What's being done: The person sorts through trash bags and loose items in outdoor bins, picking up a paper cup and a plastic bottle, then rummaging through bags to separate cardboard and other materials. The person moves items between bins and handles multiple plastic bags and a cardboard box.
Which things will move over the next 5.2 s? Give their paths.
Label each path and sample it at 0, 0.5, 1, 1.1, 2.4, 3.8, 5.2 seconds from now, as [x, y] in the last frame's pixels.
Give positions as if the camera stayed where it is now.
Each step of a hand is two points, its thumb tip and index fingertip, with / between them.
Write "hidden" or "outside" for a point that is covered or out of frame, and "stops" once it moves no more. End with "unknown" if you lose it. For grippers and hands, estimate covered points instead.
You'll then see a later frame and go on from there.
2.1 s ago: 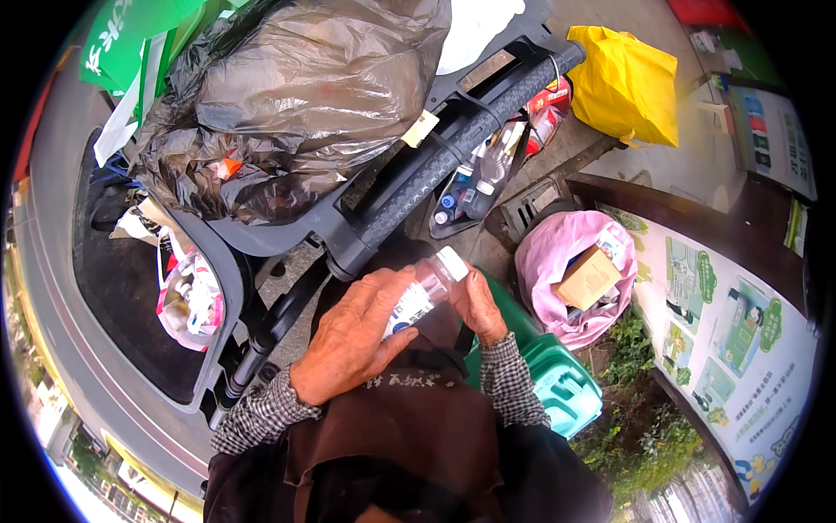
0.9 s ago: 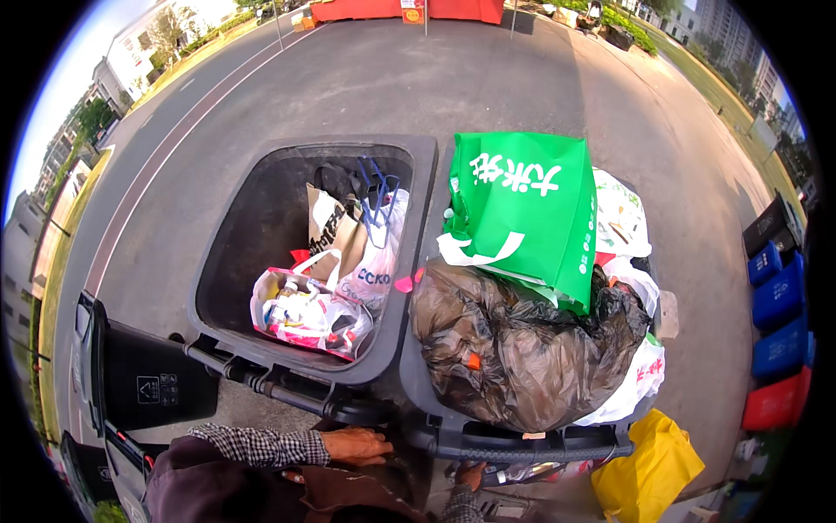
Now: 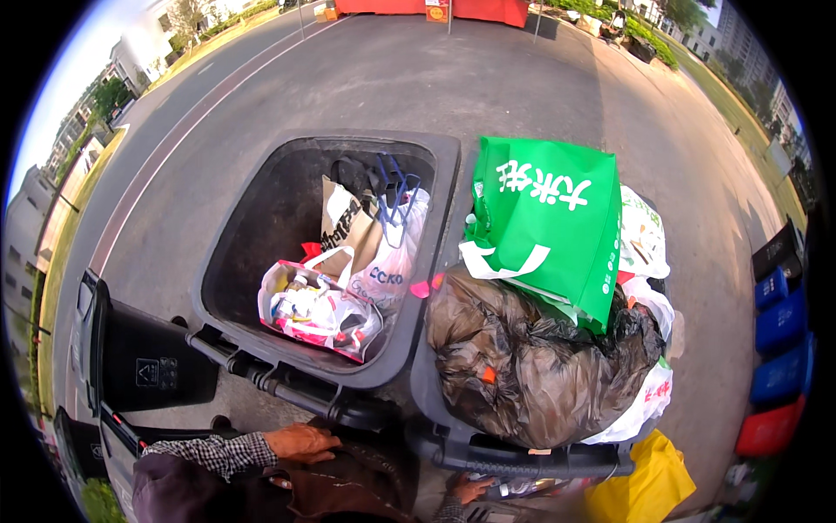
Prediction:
white plastic bag with red print: [317, 311] [317, 311] [317, 311] [317, 311] [317, 311] [331, 303] [285, 249]
left hand: [333, 458]/[339, 445] [318, 458]/[326, 454] [314, 298]/[315, 296] [320, 295]/[321, 292] [349, 342]/[382, 320] [347, 333]/[365, 309] [305, 288]/[318, 245]
right hand: [466, 473]/[496, 478] [468, 485]/[497, 487] [444, 492]/[451, 485] [419, 495]/[428, 487] [421, 512]/[463, 487] [466, 495]/[475, 494] [315, 452]/[317, 416]

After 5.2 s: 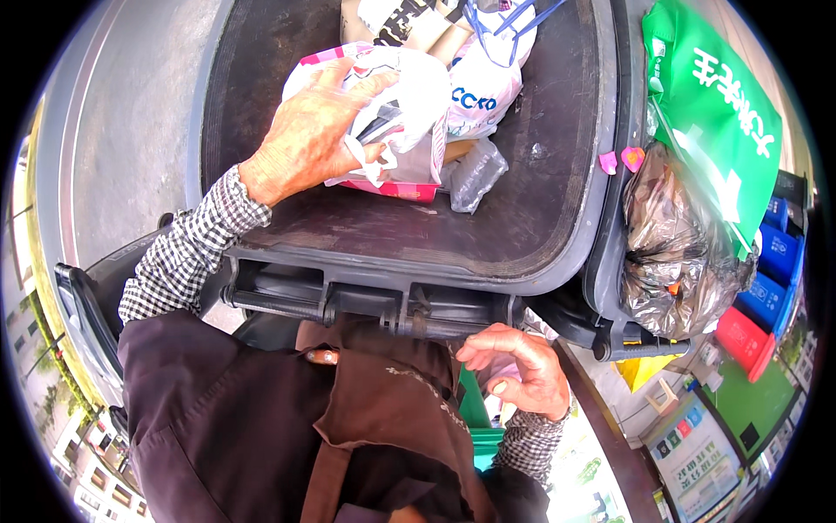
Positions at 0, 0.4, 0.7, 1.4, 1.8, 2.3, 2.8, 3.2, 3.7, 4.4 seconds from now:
pink striped shopping bag: [389, 163] [393, 162] [378, 149] [383, 143] [391, 142] [402, 153] [407, 181] [403, 156] [402, 162] [407, 169]
white plastic bag with red print: [385, 102] [373, 91] [314, 89] [403, 134] [414, 163] stops
beige tote bag with black lettering: [398, 24] [398, 24] [398, 24] [398, 24] [398, 24] [398, 24] [398, 24] [406, 36] [382, 46] [367, 67]
left hand: [373, 140]/[394, 76] [351, 154]/[368, 74] [293, 152]/[270, 81] [362, 184]/[398, 154] [319, 151]/[345, 111] [374, 90]/[383, 54] [411, 186]/[413, 168] [413, 33]/[416, 18] [357, 95]/[353, 91] [355, 176]/[351, 175]
right hand: [479, 382]/[470, 338] [416, 230]/[415, 189] [422, 230]/[418, 201] [426, 211]/[439, 200] [405, 188]/[416, 175] [437, 205]/[443, 186] [441, 205]/[445, 180] [440, 206]/[445, 185] [441, 211]/[448, 189] [423, 146]/[422, 128]

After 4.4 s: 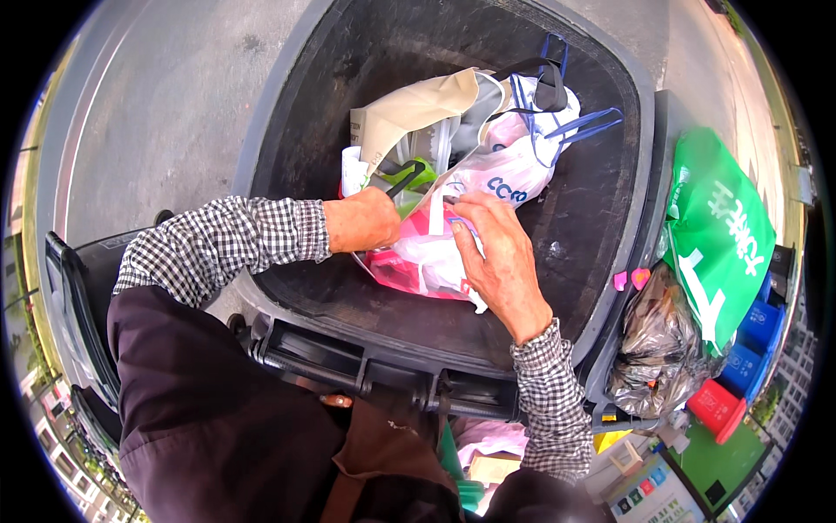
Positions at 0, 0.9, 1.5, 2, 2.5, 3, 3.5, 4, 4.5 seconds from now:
beige tote bag with black lettering: [421, 133] [417, 133] [425, 129] [444, 95] stops
clear plastic bottle with yellow label: hidden hidden [454, 114] [496, 154] [509, 202] [499, 197] [520, 211] [533, 210] [552, 208]
left hand: [378, 232]/[374, 230] [367, 224]/[370, 223] [379, 206]/[381, 203] [428, 173]/[442, 126] [477, 218]/[499, 169] [476, 217]/[485, 175] [495, 215]/[517, 187] [506, 189]/[526, 165] [531, 218]/[555, 175]
right hand: [461, 228]/[464, 212] [429, 114]/[431, 104] [467, 121]/[479, 108] [561, 176]/[556, 174] [533, 229]/[544, 197] [569, 252]/[583, 224] [574, 363]/[580, 343] [549, 375]/[554, 356] [519, 344]/[528, 326]

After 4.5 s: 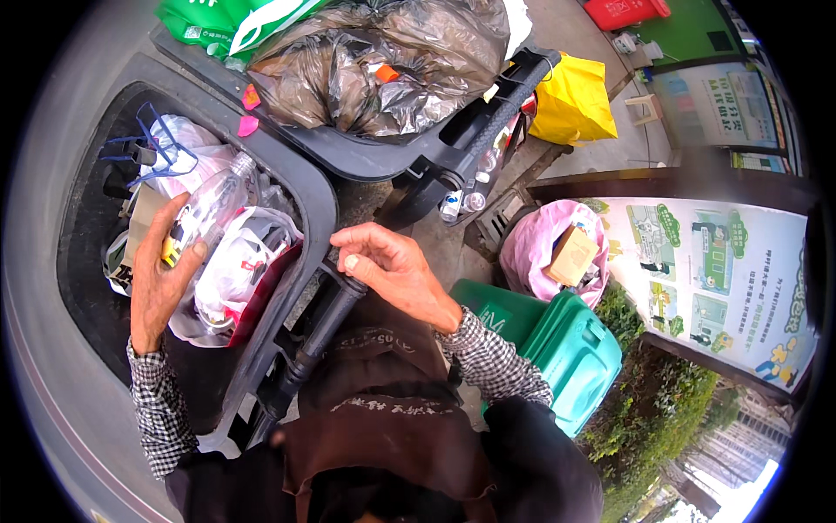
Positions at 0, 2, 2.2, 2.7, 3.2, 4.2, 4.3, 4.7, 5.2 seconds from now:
white CCKO bag with blue drawstring: [196, 167] [196, 167] [196, 167] [196, 167] [235, 183] [265, 238] [259, 246] [195, 243] [117, 251]
left hand: [204, 247]/[186, 199] [453, 269]/[466, 250] [462, 273]/[474, 247] [399, 269]/[389, 261] [227, 194]/[217, 197] [292, 282]/[285, 276] [293, 293]/[285, 286] [173, 248]/[179, 250] [49, 243]/[64, 225]
right hand: [345, 264]/[333, 245] [520, 131]/[523, 124] [512, 125]/[517, 121] [533, 193]/[527, 194] [360, 283]/[342, 268] [350, 287]/[325, 264] [352, 285]/[326, 263] [344, 272]/[316, 254] [157, 245]/[149, 193]

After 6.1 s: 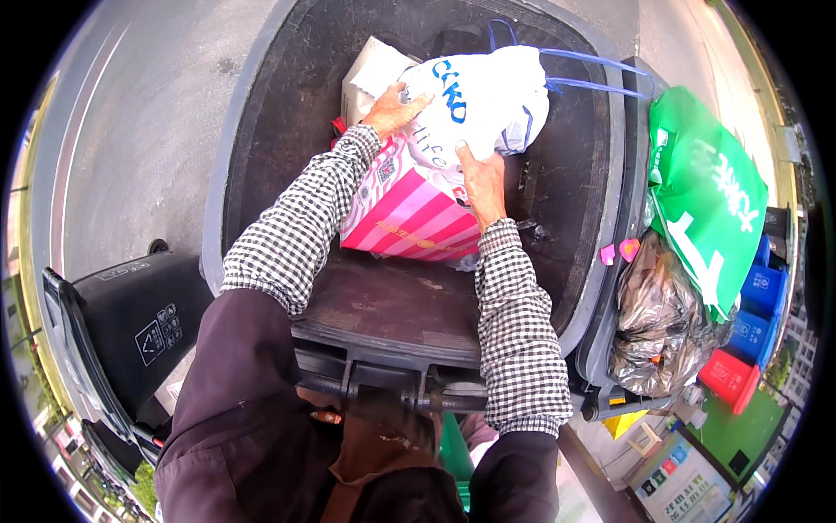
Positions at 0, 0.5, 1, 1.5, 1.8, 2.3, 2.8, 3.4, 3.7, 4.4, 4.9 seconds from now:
white CCKO bag with blue drawstring: [468, 107] [419, 119] [348, 188] [390, 211] [393, 224] [386, 204] [394, 186] hidden hidden hidden hidden
white CCKO bag with blue drawstring: [511, 105] [511, 105] [511, 105] [511, 105] [500, 117] [471, 115] [442, 105] [365, 187] [348, 191] [341, 197] [351, 198]
small black cardboard box: [517, 77] [517, 77] [517, 77] [517, 77] [520, 87] [500, 93] [495, 51] [305, 314] stops
left hand: [431, 99]/[401, 86] [395, 132]/[399, 117] [366, 158]/[370, 121] [401, 206]/[395, 185] [389, 230]/[388, 201] [391, 189]/[388, 160] [353, 94]/[344, 60] [382, 201]/[383, 152] [364, 242]/[380, 190] [348, 243]/[340, 192] [347, 222]/[356, 196]
right hand: [462, 144]/[469, 139] [408, 174]/[412, 158] [359, 235]/[349, 217] [487, 135]/[508, 116] [507, 114]/[558, 102] [487, 120]/[507, 106] [457, 97]/[473, 73] [356, 297]/[329, 272] [414, 134]/[426, 107] [392, 152]/[400, 108] [395, 237]/[365, 191]

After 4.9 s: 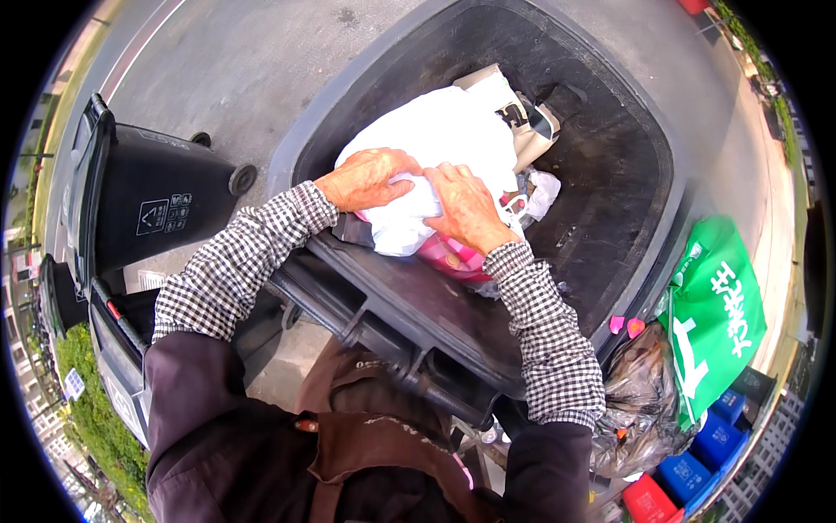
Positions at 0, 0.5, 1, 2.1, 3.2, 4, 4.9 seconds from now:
white CCKO bag with blue drawstring: [425, 160] [451, 162] [457, 161] [431, 170] [441, 165] [426, 165] [439, 169]
clear plastic container with purple and white label: hidden hidden hidden hidden [450, 185] [416, 166] [414, 81]
left hand: [401, 184]/[419, 168] [411, 182]/[439, 181] [439, 189]/[437, 186] [421, 86]/[422, 78] [450, 217]/[447, 196] [405, 171]/[404, 154] [391, 113]/[410, 78]
right hand: [432, 220]/[428, 169] [462, 226]/[457, 186] [456, 237]/[457, 188] [407, 245]/[401, 203] [478, 237]/[477, 194] [450, 200]/[460, 205] [454, 154]/[464, 152]

